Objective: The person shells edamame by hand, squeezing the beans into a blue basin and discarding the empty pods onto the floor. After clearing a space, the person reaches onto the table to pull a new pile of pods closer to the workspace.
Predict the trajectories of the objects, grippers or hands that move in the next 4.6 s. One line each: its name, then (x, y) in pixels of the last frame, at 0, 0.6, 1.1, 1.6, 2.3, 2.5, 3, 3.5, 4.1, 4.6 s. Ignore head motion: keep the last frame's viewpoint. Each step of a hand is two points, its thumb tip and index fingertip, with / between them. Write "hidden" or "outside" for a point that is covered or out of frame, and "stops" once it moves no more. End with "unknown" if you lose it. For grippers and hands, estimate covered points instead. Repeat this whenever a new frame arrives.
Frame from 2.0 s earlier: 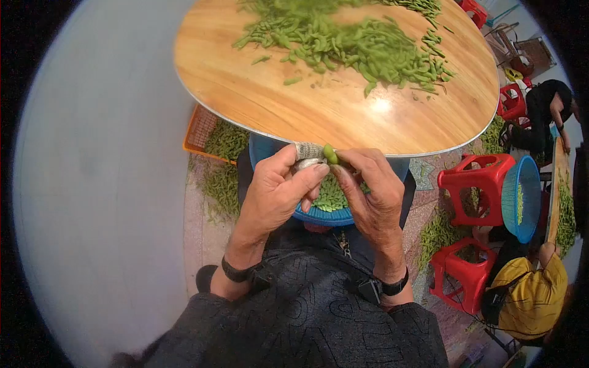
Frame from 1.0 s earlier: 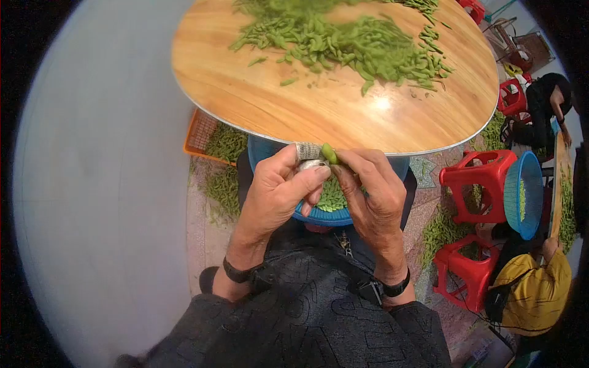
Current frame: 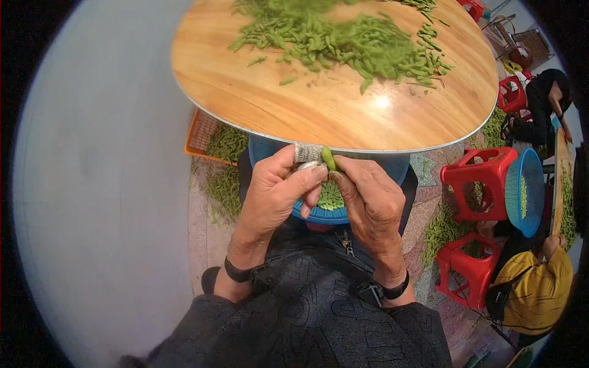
green edamame pod: (329, 158) (339, 165) (334, 170) (332, 176) (318, 174) (311, 174) hidden hidden hidden hidden
green edamame pod: hidden hidden hidden hidden hidden hidden hidden hidden (317, 108) (282, 126)
left hand: (318, 170)/(325, 166) (328, 174)/(332, 171) (327, 180)/(325, 179) (322, 182)/(319, 187) (310, 173)/(310, 178) (297, 173)/(298, 177) (204, 190)/(205, 190) (219, 173)/(221, 177) (302, 124)/(310, 122) (327, 125)/(329, 130)
right hand: (336, 177)/(338, 159) (352, 171)/(338, 166) (342, 174)/(335, 167) (334, 176)/(328, 174) (334, 170)/(320, 171) (335, 173)/(321, 170) (345, 173)/(344, 160) (352, 58)/(351, 46) (332, 117)/(337, 109) (343, 132)/(345, 120)

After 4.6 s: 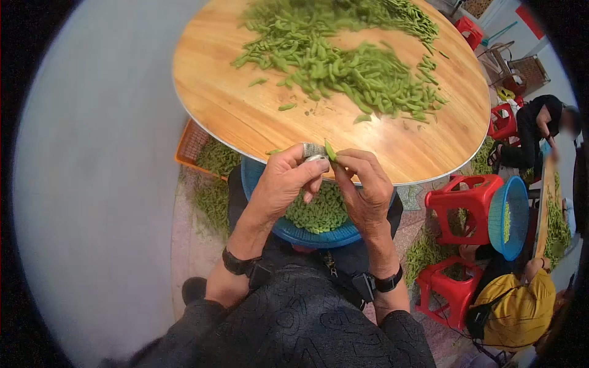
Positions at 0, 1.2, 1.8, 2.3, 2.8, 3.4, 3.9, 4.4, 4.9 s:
green edamame pod: (330, 151) (334, 152) (334, 157) (335, 160) (336, 165) (331, 167) (332, 167) (329, 166) (305, 174)
left hand: (324, 161)/(325, 166) (330, 159)/(328, 164) (330, 164)/(332, 167) (331, 169)/(331, 170) (331, 173)/(328, 175) (326, 177)/(325, 179) (324, 176)/(321, 175) (323, 171)/(322, 172) (299, 181)/(301, 173)
right hand: (338, 168)/(341, 158) (338, 165)/(339, 154) (339, 172)/(340, 157) (341, 173)/(336, 164) (345, 167)/(336, 167) (339, 167)/(329, 162) (339, 169)/(334, 166) (341, 173)/(334, 171) (347, 212)/(347, 205)

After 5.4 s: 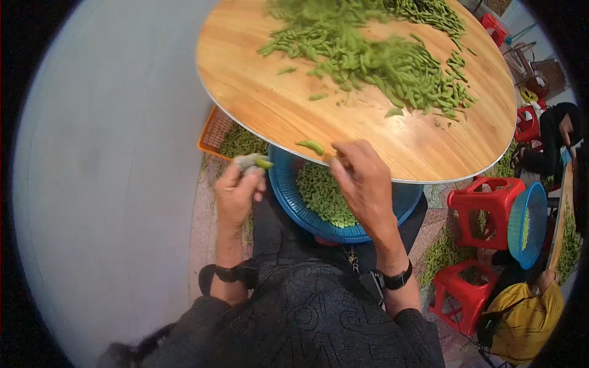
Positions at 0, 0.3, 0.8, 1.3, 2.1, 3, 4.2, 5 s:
green edamame pod: (310, 145) (308, 146) (309, 170) (319, 172) (321, 173) (326, 175) (326, 193) (331, 201)
left hand: (258, 171)/(262, 158) (206, 184)/(204, 184) (300, 185)/(305, 181) (311, 189)/(315, 185) (314, 191)/(316, 189) (320, 192)/(322, 185) (318, 206)/(318, 203) (323, 207)/(324, 205)
right hand: (335, 163)/(338, 149) (318, 151)/(323, 141) (317, 186)/(319, 171) (324, 193)/(327, 174) (326, 195)/(333, 173) (330, 198)/(336, 176) (335, 204)/(325, 194) (342, 195)/(329, 198)

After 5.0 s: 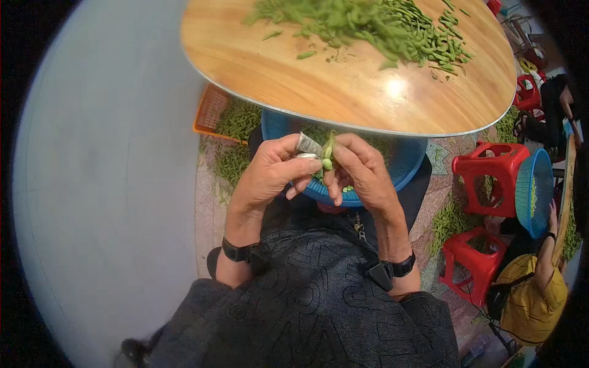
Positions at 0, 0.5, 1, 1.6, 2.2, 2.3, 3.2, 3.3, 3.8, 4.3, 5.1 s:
green edamame pod: (328, 154) (328, 154) (333, 154) (222, 160) hidden hidden hidden hidden hidden hidden hidden
green edamame pod: hidden hidden hidden hidden hidden hidden (352, 94) (355, 97) (355, 100) (353, 105) (358, 113)
left hand: (319, 160)/(320, 159) (325, 168)/(321, 169) (321, 165)/(312, 166) (219, 167)/(221, 167) (223, 166)/(222, 169) (222, 166)/(222, 170) (342, 101)/(346, 105) (345, 104)/(347, 108) (344, 110)/(348, 114) (344, 116)/(348, 115) (345, 119)/(349, 118)
right hand: (339, 146)/(325, 153) (336, 148)/(327, 155) (333, 157)/(327, 158) (360, 171)/(359, 159) (359, 37)/(362, 30) (359, 39)/(364, 32) (360, 117)/(360, 92) (363, 119)/(364, 94) (359, 124)/(364, 97) (363, 128)/(366, 104) (361, 136)/(358, 115)

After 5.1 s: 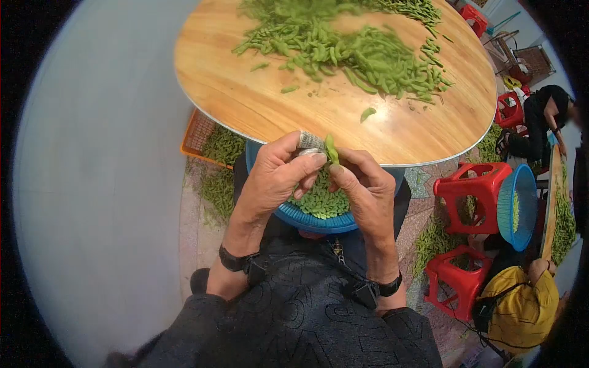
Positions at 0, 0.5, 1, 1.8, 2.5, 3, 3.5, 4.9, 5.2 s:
green edamame pod: (332, 151) (327, 155) (326, 161) (330, 153) (328, 152) (332, 136) (339, 136) hidden hidden
left hand: (320, 157)/(324, 155) (318, 158)/(315, 162) (318, 162)/(315, 167) (322, 159)/(314, 165) (323, 163)/(319, 169) (327, 147)/(326, 154) (330, 143)/(328, 147) (200, 195)/(199, 198) (209, 180)/(211, 178)
right hand: (334, 172)/(333, 152) (339, 162)/(329, 153) (335, 166)/(326, 163) (338, 160)/(330, 148) (333, 150)/(324, 153) (336, 138)/(327, 151) (345, 139)/(333, 147) (369, 150)/(369, 140) (373, 118)/(374, 109)

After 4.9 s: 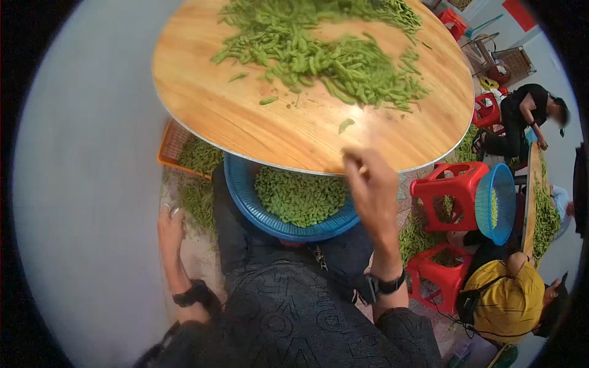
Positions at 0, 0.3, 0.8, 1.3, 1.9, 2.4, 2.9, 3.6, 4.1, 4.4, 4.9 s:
short green edamame pod: (346, 125) (342, 124) (331, 145) (321, 157) (322, 166) (313, 162) (311, 168) (305, 161) (296, 160) (210, 171) hidden
left hand: (181, 209)/(180, 212) (189, 194)/(191, 192) (299, 161)/(305, 159) (313, 169)/(314, 169) (312, 176)/(316, 174) (305, 178)/(295, 175) (299, 171)/(298, 174) (292, 178)/(286, 173) (281, 175)/(275, 169) (204, 182)/(202, 177) (185, 193)/(181, 195)
right hand: (349, 163)/(349, 153) (352, 130)/(353, 121) (337, 150)/(333, 147) (329, 168)/(325, 160) (332, 172)/(324, 166) (318, 166)/(317, 158) (321, 164)/(308, 159) (312, 156)/(300, 155) (304, 158)/(289, 155) (305, 183)/(300, 176) (310, 76)/(312, 75)

